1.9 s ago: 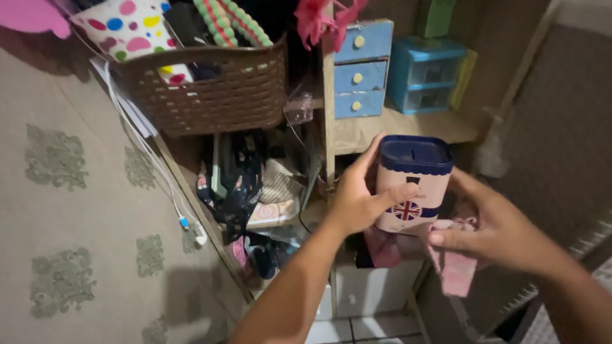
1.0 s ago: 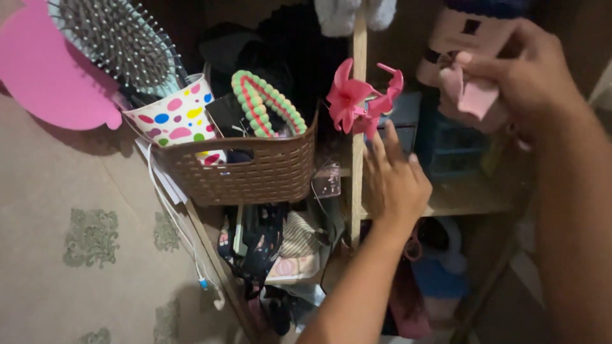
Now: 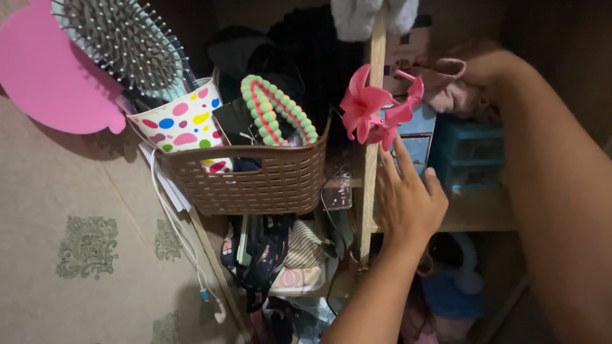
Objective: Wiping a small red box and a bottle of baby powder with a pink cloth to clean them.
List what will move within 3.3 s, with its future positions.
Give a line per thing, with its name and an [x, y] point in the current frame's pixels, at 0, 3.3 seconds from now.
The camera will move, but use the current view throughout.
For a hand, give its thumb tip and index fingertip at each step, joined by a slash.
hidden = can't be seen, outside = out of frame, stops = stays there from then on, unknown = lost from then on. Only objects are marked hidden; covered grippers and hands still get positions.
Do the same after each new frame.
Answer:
pink cloth: [449, 88] outside
left hand: [432, 171]/[389, 135] outside
right hand: [439, 67]/[437, 68] outside

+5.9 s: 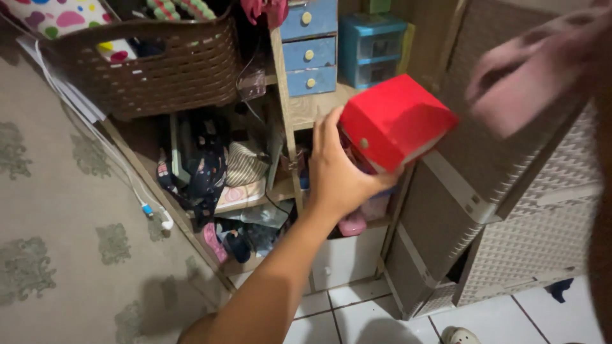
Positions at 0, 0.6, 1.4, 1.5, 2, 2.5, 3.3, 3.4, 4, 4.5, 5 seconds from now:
pink cloth: hidden [381, 195] [371, 181] [364, 190] [388, 169] [463, 143] [399, 183] [399, 188] [408, 197] [400, 192] [365, 201]
small red box: [394, 124] [355, 205] [345, 198] [345, 198] [351, 192] [335, 196] [351, 194] [350, 196] [366, 203] [358, 202] [338, 201]
left hand: [397, 168]/[344, 104] [367, 239]/[328, 178] [325, 195]/[325, 172] [334, 193]/[316, 175] [333, 196]/[307, 173] [281, 205]/[316, 166] [341, 178]/[323, 179] [347, 181]/[319, 180] [365, 208]/[334, 165] [346, 187]/[331, 173] [315, 181]/[342, 171]

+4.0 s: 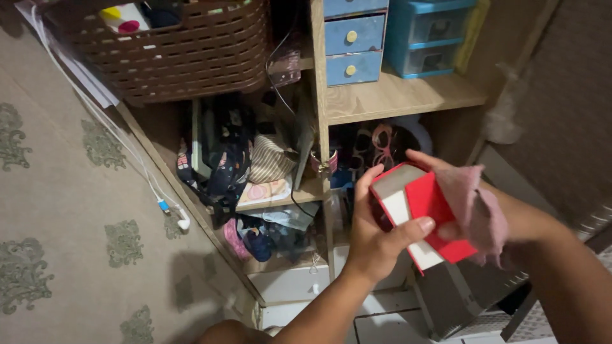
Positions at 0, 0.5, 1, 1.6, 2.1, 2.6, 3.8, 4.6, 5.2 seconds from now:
pink cloth: [475, 212] [456, 202] [418, 212] [430, 213] [411, 183] [410, 212] [477, 153] [463, 168] [509, 129]
small red box: [421, 215] [405, 209] [382, 207] [391, 169] [405, 147] [405, 152] [447, 196] [440, 189] [433, 168]
left hand: [424, 222]/[382, 166] [397, 194]/[374, 173] [357, 182]/[389, 172] [372, 144]/[406, 137] [383, 141]/[422, 135] [381, 130]/[425, 129] [457, 213]/[436, 160] [449, 194]/[441, 155] [409, 167]/[403, 129]
right hand: [440, 249]/[413, 156] [437, 204]/[427, 174] [398, 218]/[388, 182] [437, 176]/[431, 140] [413, 170]/[417, 130] [404, 202]/[407, 166] [490, 171]/[475, 134] [456, 178]/[452, 123] [506, 135]/[478, 106]

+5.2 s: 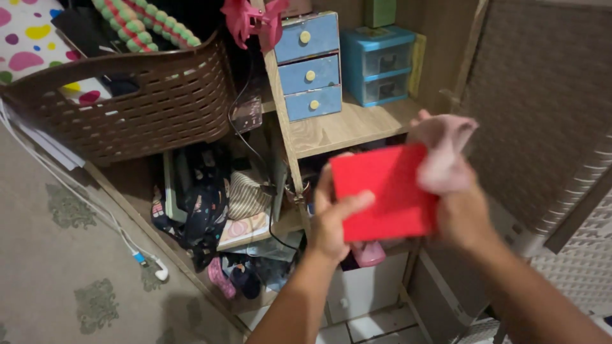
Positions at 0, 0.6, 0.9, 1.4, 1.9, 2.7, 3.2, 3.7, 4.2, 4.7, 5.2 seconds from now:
pink cloth: [445, 151] [424, 181] [388, 229] [384, 224] [395, 207] [481, 147] [420, 171] [450, 159] [401, 229] [417, 218] [402, 215]
small red box: [384, 193] [371, 188] [389, 185] [372, 174] [360, 190] [398, 220] [384, 200] [379, 188] [370, 185] [374, 199] [371, 193]
left hand: [361, 196]/[354, 158] [347, 179]/[366, 175] [355, 200]/[383, 187] [344, 192]/[363, 178] [349, 182]/[382, 179] [404, 230]/[365, 185] [409, 214]/[331, 153] [393, 209]/[327, 162] [409, 224]/[353, 167] [408, 231]/[360, 169] [413, 228]/[360, 170]
right hand: [440, 158]/[417, 131] [425, 190]/[418, 172] [365, 251]/[367, 199] [371, 240]/[343, 196] [384, 211]/[372, 168] [456, 166]/[461, 111] [417, 191]/[412, 153] [429, 182]/[420, 151] [405, 208]/[407, 185] [395, 231]/[402, 192] [404, 212]/[405, 178]

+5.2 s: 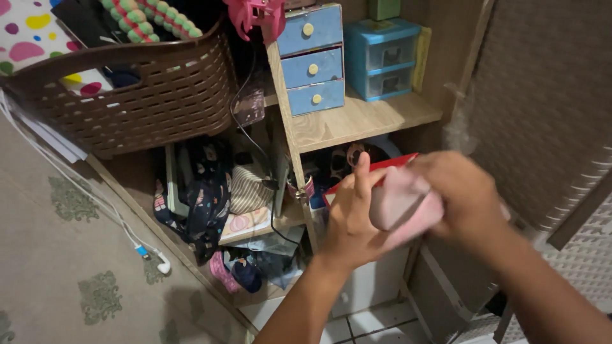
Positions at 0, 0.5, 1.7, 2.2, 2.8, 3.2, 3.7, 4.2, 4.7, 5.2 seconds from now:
pink cloth: [405, 205] [402, 236] [426, 195] [482, 173] [363, 255] [443, 191] [395, 217] [386, 204] [385, 200] [385, 188]
small red box: [375, 183] [381, 180] [330, 176] [398, 166] [379, 160] [379, 177] [375, 166] [399, 158] [416, 161] [399, 205]
left hand: [416, 219]/[364, 159] [411, 222]/[360, 167] [285, 161]/[271, 139] [361, 188]/[312, 137] [352, 184]/[371, 178] [366, 180]/[382, 172] [359, 189]/[374, 178] [409, 205]/[351, 157] [398, 214]/[375, 166] [409, 219]/[390, 180]
right hand: [407, 202]/[409, 168] [394, 225]/[394, 188] [424, 195]/[411, 170] [415, 181]/[415, 162] [379, 218]/[360, 188] [405, 182]/[411, 144] [385, 210]/[384, 159] [401, 200]/[392, 153] [420, 205]/[390, 146] [392, 204]/[383, 147]

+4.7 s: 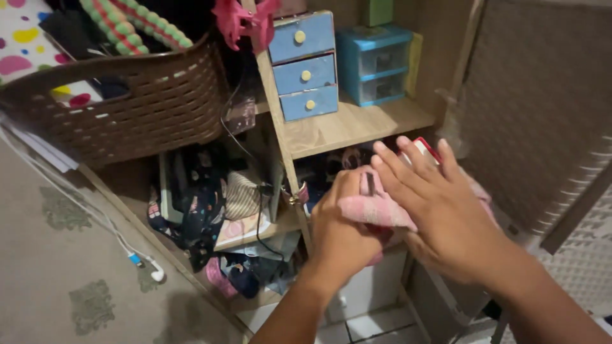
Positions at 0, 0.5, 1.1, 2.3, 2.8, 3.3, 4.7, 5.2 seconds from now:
pink cloth: [382, 205] [383, 194] [473, 203] [454, 156] [420, 190] [342, 216] [349, 215] [386, 172]
small red box: [413, 167] [397, 211] [413, 206] [410, 199] [376, 200] [369, 182] [358, 183] [354, 197]
left hand: [396, 220]/[373, 173] [407, 225]/[388, 186] [404, 243]/[386, 178] [382, 190]/[345, 159] [357, 189]/[381, 182] [351, 196]/[375, 180] [325, 184]/[354, 174] [325, 187]/[349, 174]
right hand: [418, 211]/[387, 153] [389, 210]/[380, 154] [448, 149]/[427, 150] [475, 166]/[439, 173] [414, 203]/[413, 179] [363, 220]/[351, 192] [395, 236]/[372, 226] [411, 203]/[399, 200]

